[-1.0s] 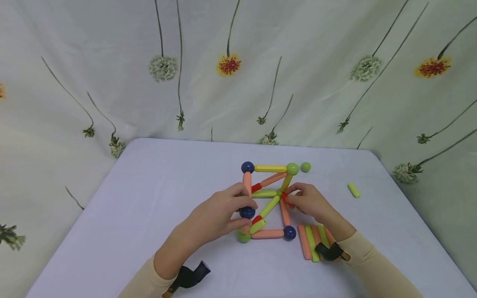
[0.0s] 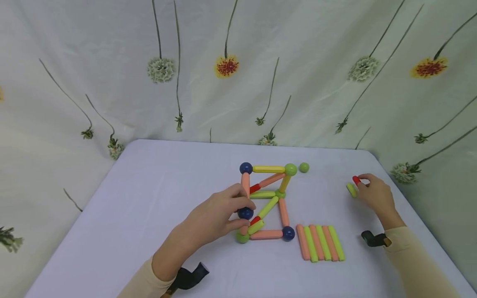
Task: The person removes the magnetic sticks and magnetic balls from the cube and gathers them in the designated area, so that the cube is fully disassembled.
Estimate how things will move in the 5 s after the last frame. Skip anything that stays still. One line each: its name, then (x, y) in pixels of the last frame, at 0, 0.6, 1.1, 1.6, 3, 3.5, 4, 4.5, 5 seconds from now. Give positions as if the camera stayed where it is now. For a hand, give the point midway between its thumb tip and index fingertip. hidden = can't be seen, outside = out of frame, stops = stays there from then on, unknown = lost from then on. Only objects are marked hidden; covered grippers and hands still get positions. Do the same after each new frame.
short red magnetic stick: (357, 180) (355, 186) stops
short lime magnetic stick: (256, 227) (256, 227) (256, 227) (256, 227) (302, 211) (364, 181) (359, 186) stops
right hand: (348, 180) (351, 186) (317, 184) (257, 217) (292, 211) (354, 182) (353, 187) (348, 182) (295, 173)

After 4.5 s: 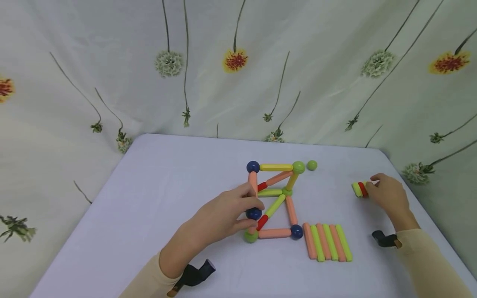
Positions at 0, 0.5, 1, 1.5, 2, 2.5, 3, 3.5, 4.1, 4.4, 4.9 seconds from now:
magnetic stick and ball cube frame: (274, 201) (275, 201) (273, 202) (274, 196) (273, 197) (273, 196) (252, 194) (225, 202) (228, 209) stops
dark blue magnetic ball: (253, 214) (256, 212) (255, 213) (259, 212) (255, 212) (256, 212) (253, 211) (254, 206) (256, 212) (258, 213) (265, 213)
long pink magnetic stick: (253, 183) (253, 183) (253, 183) (253, 183) (253, 183) (255, 187) (242, 189) (227, 200) (233, 211) stops
long pink magnetic stick: hidden hidden hidden hidden hidden hidden hidden (221, 211) (223, 216) (224, 219) (226, 224)
left hand: (250, 219) (251, 218) (249, 217) (253, 215) (238, 174) (247, 172) (226, 174) (197, 201) (224, 218) stops
right hand: (358, 181) (303, 171) (270, 182) (247, 212) (241, 212) (240, 212) (240, 212) (240, 207) (238, 213) (240, 213) (248, 214)

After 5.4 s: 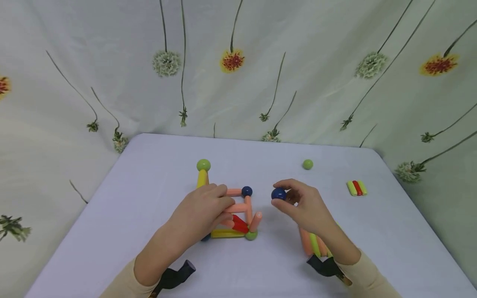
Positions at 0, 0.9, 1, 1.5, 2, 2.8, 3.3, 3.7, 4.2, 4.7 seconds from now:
dark blue magnetic ball: (279, 195) (322, 170) (322, 169) (318, 165) stops
long pink magnetic stick: (256, 222) (256, 222) (256, 222) (256, 222) (256, 222) (256, 222) (256, 222) (256, 222) (258, 234) (264, 250)
left hand: (222, 217) (217, 217) (216, 217) (209, 217) (207, 215) (208, 216) (202, 215) stops
right hand: (264, 193) (311, 170) (311, 170) (308, 167) (307, 166) (310, 168) (311, 161) (262, 186) (253, 234) (255, 251)

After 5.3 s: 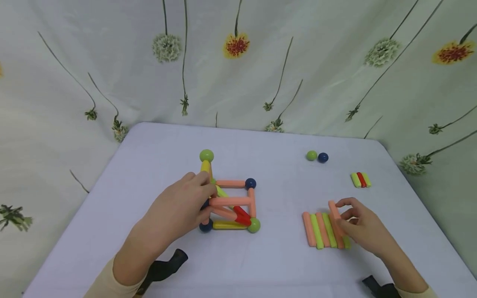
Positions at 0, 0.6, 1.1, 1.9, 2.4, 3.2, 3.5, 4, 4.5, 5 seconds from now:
long pink magnetic stick: (336, 216) (346, 227) (335, 231) (337, 233) stops
long pink magnetic stick: (230, 201) (230, 201) (230, 201) (230, 201) (226, 203) (265, 204) (304, 199) (347, 223) (343, 233) (346, 233)
row of pink and lime magnetic sticks: (326, 230) (326, 230) (313, 230) (322, 236) stops
right hand: (323, 213) (333, 221) (323, 225) (237, 198) (215, 205) (253, 207) (291, 200) (331, 215) (324, 216) (251, 204)

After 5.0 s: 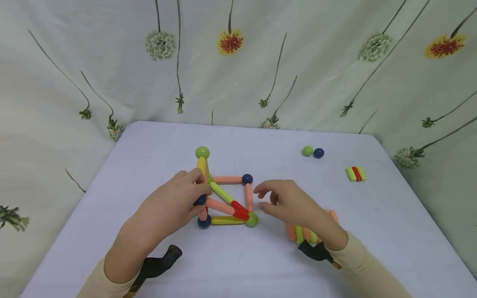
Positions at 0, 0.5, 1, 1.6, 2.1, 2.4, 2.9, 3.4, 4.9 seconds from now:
long pink magnetic stick: (221, 207) (217, 205) (222, 214) (251, 203) (324, 200) (347, 216) (343, 226) hidden (347, 225)
short red magnetic stick: (241, 215) (241, 215) (241, 215) (241, 215) (241, 215) (241, 215) (241, 215) (241, 215) (276, 209)
left hand: (197, 206) (200, 210) (197, 210) (197, 210) (197, 208) (197, 208) (198, 209) (198, 209) (203, 218)
right hand: (247, 200) (204, 209) (208, 217) (238, 195) (309, 190) (330, 206) (329, 216) (276, 209) (263, 200)

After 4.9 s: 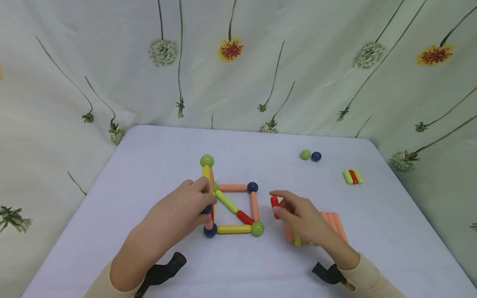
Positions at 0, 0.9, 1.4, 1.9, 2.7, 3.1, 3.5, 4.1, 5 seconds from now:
magnetic stick and ball cube frame: (226, 201) (228, 200) (228, 199) (227, 200) (227, 202) (227, 202) (218, 195) (215, 191) (211, 208)
short red magnetic stick: (275, 207) (362, 168) (363, 173) stops
left hand: (204, 218) (204, 220) (204, 220) (203, 220) (205, 218) (200, 211) (191, 165) (196, 163) (176, 210)
right hand: (262, 202) (352, 164) (354, 172) (353, 168) (284, 173) (231, 199) (191, 213) (193, 210) (223, 199)

